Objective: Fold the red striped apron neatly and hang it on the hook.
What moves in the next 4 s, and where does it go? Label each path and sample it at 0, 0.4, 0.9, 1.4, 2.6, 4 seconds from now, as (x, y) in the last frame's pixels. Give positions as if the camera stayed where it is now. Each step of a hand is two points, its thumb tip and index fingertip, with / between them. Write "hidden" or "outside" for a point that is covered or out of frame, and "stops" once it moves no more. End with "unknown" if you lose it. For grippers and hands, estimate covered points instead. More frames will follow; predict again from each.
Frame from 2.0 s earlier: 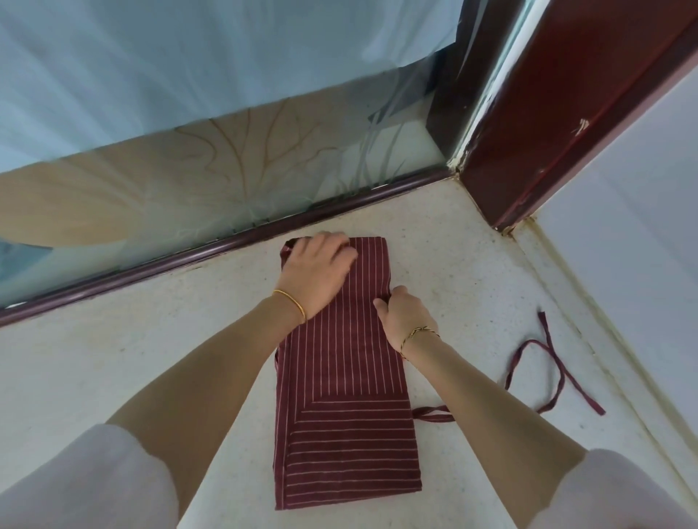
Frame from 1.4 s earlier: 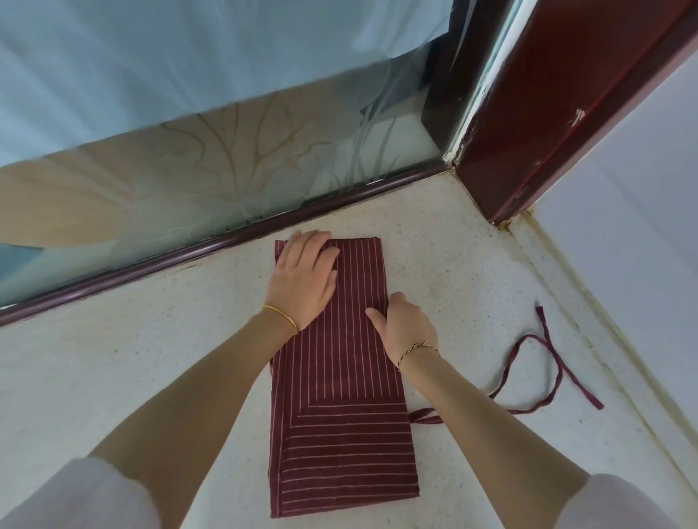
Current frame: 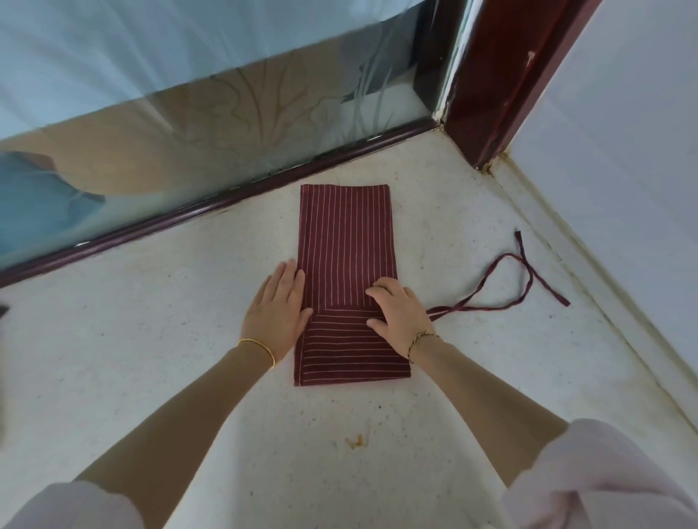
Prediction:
red striped apron: (348, 284) (350, 287) (357, 328) (366, 321) (371, 304) (363, 311)
left hand: (311, 308)/(301, 272) (342, 395)/(353, 351) (344, 404)/(343, 401) (348, 271)/(348, 274) (383, 308)/(382, 272) (342, 280)/(337, 248)
right hand: (367, 315)/(366, 284) (398, 303)/(370, 290) (428, 319)/(396, 327) (427, 281)/(406, 318) (397, 317)/(417, 324) (382, 276)/(375, 236)

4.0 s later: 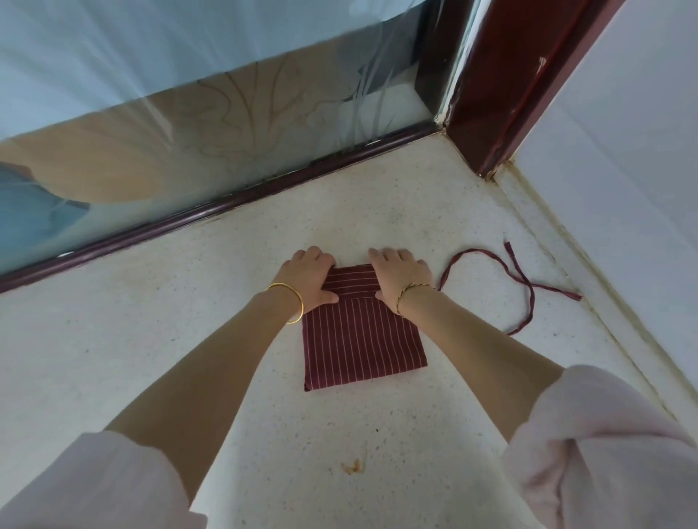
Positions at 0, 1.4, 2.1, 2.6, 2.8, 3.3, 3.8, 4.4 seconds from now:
red striped apron: (360, 325) (363, 339) (363, 371) (362, 364) (374, 364) (375, 361) (375, 398) (421, 378)
left hand: (339, 293)/(334, 258) (325, 376)/(333, 355) (324, 351)/(320, 358) (327, 339)/(312, 322) (371, 354)/(372, 331) (373, 346)/(371, 321) (387, 372)/(375, 350) (401, 336)/(409, 349)
right hand: (381, 289)/(373, 247) (411, 385)/(408, 379) (395, 337)/(407, 335) (389, 337)/(407, 329) (387, 339)/(409, 327) (448, 361)/(439, 354) (459, 356)/(464, 361) (430, 334)/(414, 342)

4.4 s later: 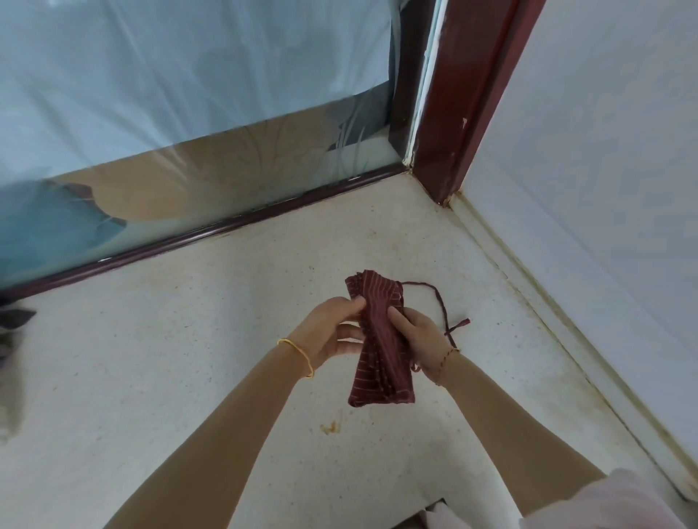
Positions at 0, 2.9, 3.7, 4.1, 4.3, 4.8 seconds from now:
red striped apron: (380, 339) (378, 339) (368, 340) (371, 341) (368, 341) (378, 377)
left hand: (362, 302)/(369, 314) (352, 325)/(354, 331) (350, 307)/(352, 323) (377, 354)/(368, 346) (375, 356)/(360, 332) (360, 349)/(361, 342)
right hand: (387, 307)/(377, 318) (375, 305)/(380, 314) (366, 310)/(373, 318) (375, 326)/(381, 336) (381, 355)/(378, 358) (365, 349)/(362, 349)

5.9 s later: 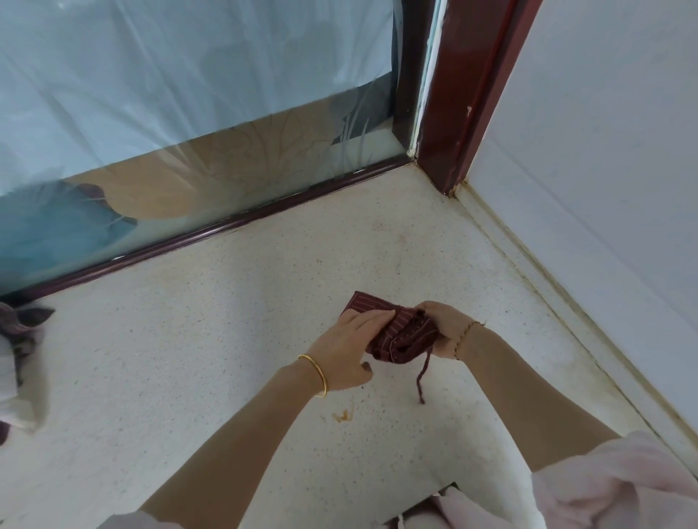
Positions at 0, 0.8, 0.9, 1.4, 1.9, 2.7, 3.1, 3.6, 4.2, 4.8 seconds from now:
red striped apron: (393, 330) (380, 355) (381, 355) (375, 359) (375, 358) (387, 365) (378, 362) (373, 363) stops
left hand: (370, 360)/(391, 309) (373, 337)/(364, 353) (361, 346)/(359, 361) (369, 333)/(387, 331) (389, 335)/(380, 344) (382, 336)/(385, 339) (377, 346)/(383, 344) (376, 361)/(379, 354) (373, 345)/(372, 343) (363, 349)/(362, 347)
right hand: (408, 316)/(412, 315) (365, 352)/(378, 354) (369, 348)/(384, 354) (370, 349)/(382, 356) (376, 317)/(377, 318) (382, 349)/(392, 352) (402, 342)/(388, 336) (379, 350)/(368, 348) (378, 339)/(388, 355) (378, 345)/(377, 344)

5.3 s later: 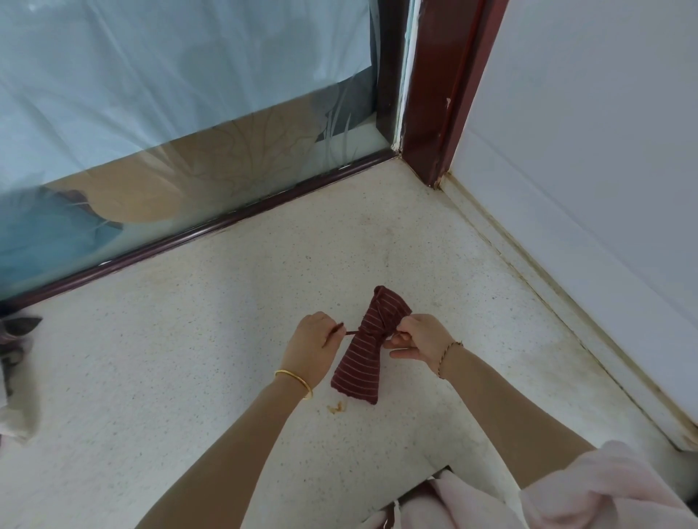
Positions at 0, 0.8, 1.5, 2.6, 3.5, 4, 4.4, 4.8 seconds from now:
red striped apron: (369, 345) (351, 358) (361, 358) (353, 360) (352, 368) (355, 360) (361, 348) (365, 351)
left hand: (340, 324)/(335, 341) (372, 326)/(371, 325) (368, 326)/(366, 329) (351, 325)/(359, 321) (367, 329)/(362, 335) (369, 332)/(359, 329) (360, 330)/(353, 329) (362, 334)/(366, 328)
right hand: (397, 327)/(400, 334) (367, 317)/(372, 335) (371, 325)/(364, 326) (373, 335)/(374, 332) (360, 315)/(362, 313) (365, 330)/(367, 333) (375, 339)/(379, 343) (375, 340)/(375, 343)

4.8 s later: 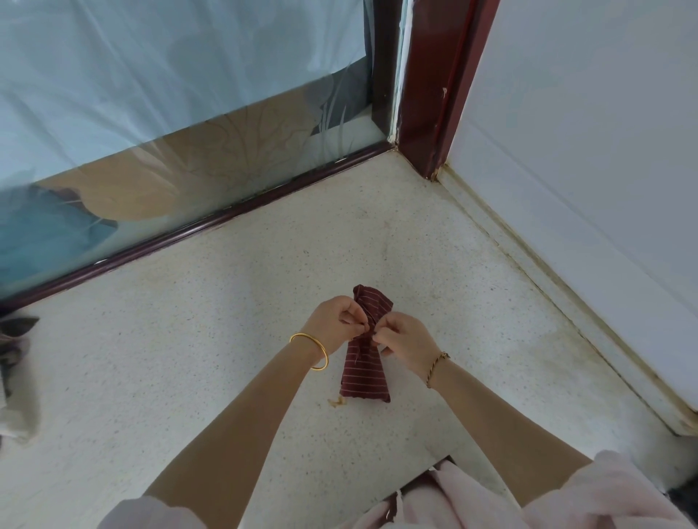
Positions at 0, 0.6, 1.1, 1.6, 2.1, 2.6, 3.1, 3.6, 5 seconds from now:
red striped apron: (365, 345) (365, 343) (364, 348) (357, 349) (358, 349) (361, 342) (364, 340) (394, 280) hidden
left hand: (362, 328)/(365, 322) (361, 325)/(364, 319) (354, 329)/(367, 322) (355, 322)/(362, 322) (361, 324)/(356, 317) (349, 327)/(347, 326) (364, 328)/(360, 315) (378, 264)/(399, 252) unknown
right hand: (375, 333)/(374, 337) (373, 331)/(376, 332) (368, 325)/(362, 327) (370, 320)/(363, 322) (369, 326)/(365, 324) (379, 319)/(383, 321) (381, 320)/(375, 318) (434, 262)/(441, 237) unknown

